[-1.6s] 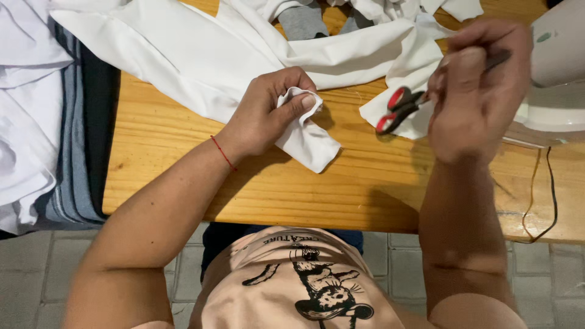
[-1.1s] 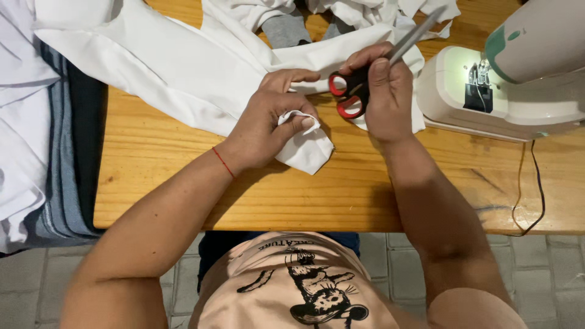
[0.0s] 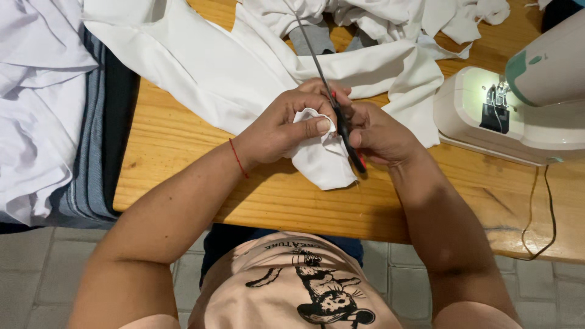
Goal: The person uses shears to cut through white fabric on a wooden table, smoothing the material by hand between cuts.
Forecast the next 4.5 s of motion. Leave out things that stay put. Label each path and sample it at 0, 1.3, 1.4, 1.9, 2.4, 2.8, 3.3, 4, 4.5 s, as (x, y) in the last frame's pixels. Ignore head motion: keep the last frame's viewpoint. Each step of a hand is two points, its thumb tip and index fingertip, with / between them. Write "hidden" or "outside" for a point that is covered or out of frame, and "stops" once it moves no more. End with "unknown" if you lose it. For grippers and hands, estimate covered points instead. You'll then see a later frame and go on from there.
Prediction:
red and black handled scissors: (335, 110) (365, 89) (370, 90) (350, 115) (348, 119) (357, 121) (362, 122) (384, 128) (397, 137)
long white fabric piece: (224, 82) (211, 75) (210, 75) (213, 73) (211, 73) (211, 73) (209, 75) (205, 72) (211, 70)
left hand: (332, 126)/(334, 134) (312, 105)/(315, 95) (314, 106)/(315, 97) (318, 110)/(316, 98) (319, 112)/(317, 106) (310, 113)/(318, 103) (314, 114)/(314, 110) (299, 105)/(293, 102) (290, 85)/(291, 93)
right hand: (343, 143)/(317, 117) (341, 133)/(379, 70) (348, 138)/(391, 86) (353, 153)/(370, 123) (353, 154)/(384, 133) (360, 150)/(394, 141) (364, 145)/(401, 140) (381, 150)/(419, 146) (392, 159)/(431, 159)

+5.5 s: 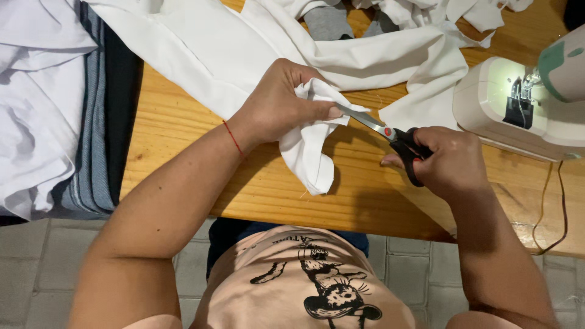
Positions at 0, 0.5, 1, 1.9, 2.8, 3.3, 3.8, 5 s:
left hand: (342, 114)/(338, 107) (341, 118)/(344, 110) (340, 119)/(344, 111) (338, 108)/(339, 109) (343, 105)/(308, 110) (342, 114)/(315, 116) (339, 109)/(339, 105) (334, 113)/(344, 104)
right hand: (383, 159)/(421, 154) (376, 161)/(416, 151) (376, 156)/(413, 146) (391, 141)/(413, 142) (377, 168)/(414, 147) (379, 160)/(421, 146) (383, 158)/(427, 148) (384, 153)/(423, 142)

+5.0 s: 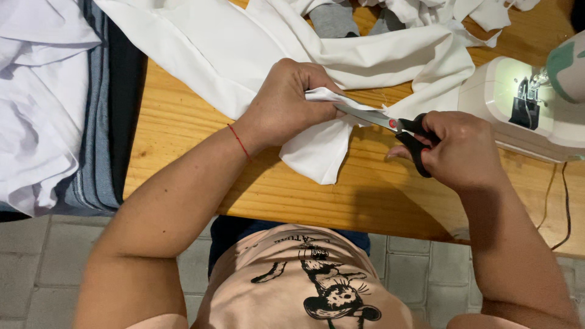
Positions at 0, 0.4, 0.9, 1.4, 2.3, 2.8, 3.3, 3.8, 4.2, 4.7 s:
red and black handled scissors: (392, 123) (392, 123) (380, 116) (391, 120) (397, 126) (394, 125) (381, 120) (388, 121) (391, 122) (380, 117)
long white fabric piece: (233, 66) (233, 67) (236, 70) (238, 68) (241, 65) (240, 67) (242, 69) (242, 67) (245, 67) (246, 71)
left hand: (340, 111)/(350, 103) (345, 107)/(350, 100) (351, 113)/(348, 110) (341, 111)/(345, 105) (342, 118)/(342, 100) (343, 110)/(343, 105) (340, 114)/(346, 110) (334, 108)/(343, 103) (339, 105)/(346, 102) (335, 111)/(341, 112)
right hand: (388, 153)/(428, 142) (388, 150)/(428, 141) (379, 150)/(414, 130) (388, 146)/(433, 140) (396, 151)/(437, 146) (390, 149)/(432, 145) (380, 154)/(419, 139) (387, 149)/(427, 140) (388, 150)/(430, 143) (380, 150)/(416, 135)

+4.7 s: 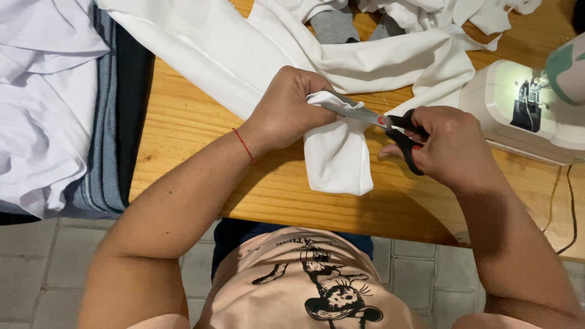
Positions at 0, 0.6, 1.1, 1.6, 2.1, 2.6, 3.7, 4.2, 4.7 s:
red and black handled scissors: (381, 121) (391, 125) (410, 129) (398, 130) (384, 125) (391, 125) (389, 123) (377, 120) (394, 122)
long white fabric piece: (249, 77) (247, 75) (322, 105) (252, 77) (253, 78) (248, 78) (250, 80) (253, 82) (332, 127)
left hand: (336, 115)/(341, 116) (338, 114)/(335, 113) (320, 72)/(314, 85) (347, 116)/(345, 110) (341, 115)/(342, 109) (340, 107)/(341, 105) (341, 107)/(341, 107) (346, 113)/(352, 104) (318, 99)/(323, 101)
right hand: (381, 153)/(417, 138) (391, 153)/(431, 144) (406, 154)/(448, 151) (397, 155)/(437, 155) (384, 156)/(422, 146) (389, 156)/(432, 147) (388, 151)/(427, 149) (376, 155)/(415, 142) (391, 155)/(436, 147)

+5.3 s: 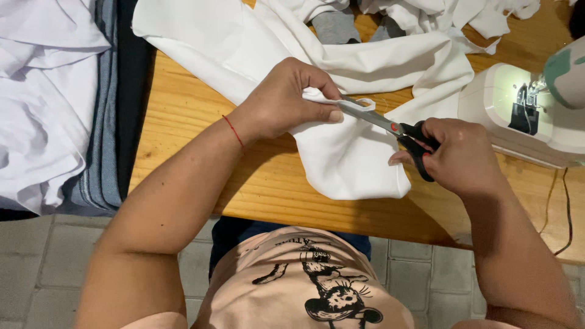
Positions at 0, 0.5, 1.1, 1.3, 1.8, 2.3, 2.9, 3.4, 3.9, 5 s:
long white fabric piece: (322, 139) (319, 137) (319, 137) (320, 136) (324, 136) (323, 137) (314, 114) (318, 139) stops
left hand: (343, 118)/(339, 108) (342, 107)/(343, 105) (339, 111)/(347, 104) (340, 110)/(339, 101) (342, 107)/(343, 104) (338, 110)/(348, 102) (288, 84)/(283, 76) (343, 119)/(314, 111) (340, 99)/(348, 101) (344, 117)/(349, 106)
right hand: (393, 159)/(434, 149) (388, 156)/(434, 150) (383, 156)/(425, 145) (386, 153)/(427, 146) (381, 160)/(422, 146) (383, 158)/(424, 148) (400, 161)/(440, 153) (397, 161)/(438, 155) (391, 159)/(432, 152) (384, 161)/(422, 146)

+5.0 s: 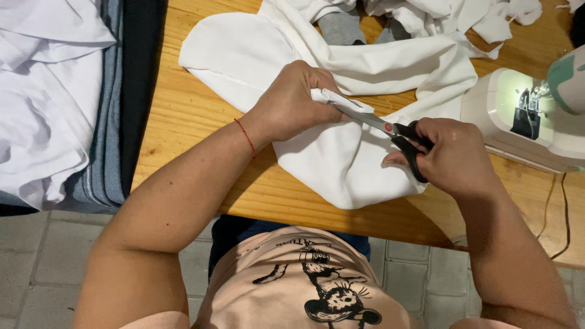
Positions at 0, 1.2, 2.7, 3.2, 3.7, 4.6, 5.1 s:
red and black handled scissors: (388, 128) (394, 127) (390, 125) (390, 123) (403, 126) (397, 126) (393, 127)
left hand: (350, 117)/(355, 107) (346, 107)/(348, 99) (339, 108)/(349, 102) (341, 109)/(347, 101) (296, 78)/(293, 77) (340, 86)/(353, 97) (343, 107)/(345, 102)
right hand: (387, 162)/(425, 148) (391, 158)/(429, 149) (387, 158)/(428, 148) (386, 155)/(424, 143) (398, 157)/(442, 151) (392, 156)/(432, 151) (388, 160)/(429, 152)

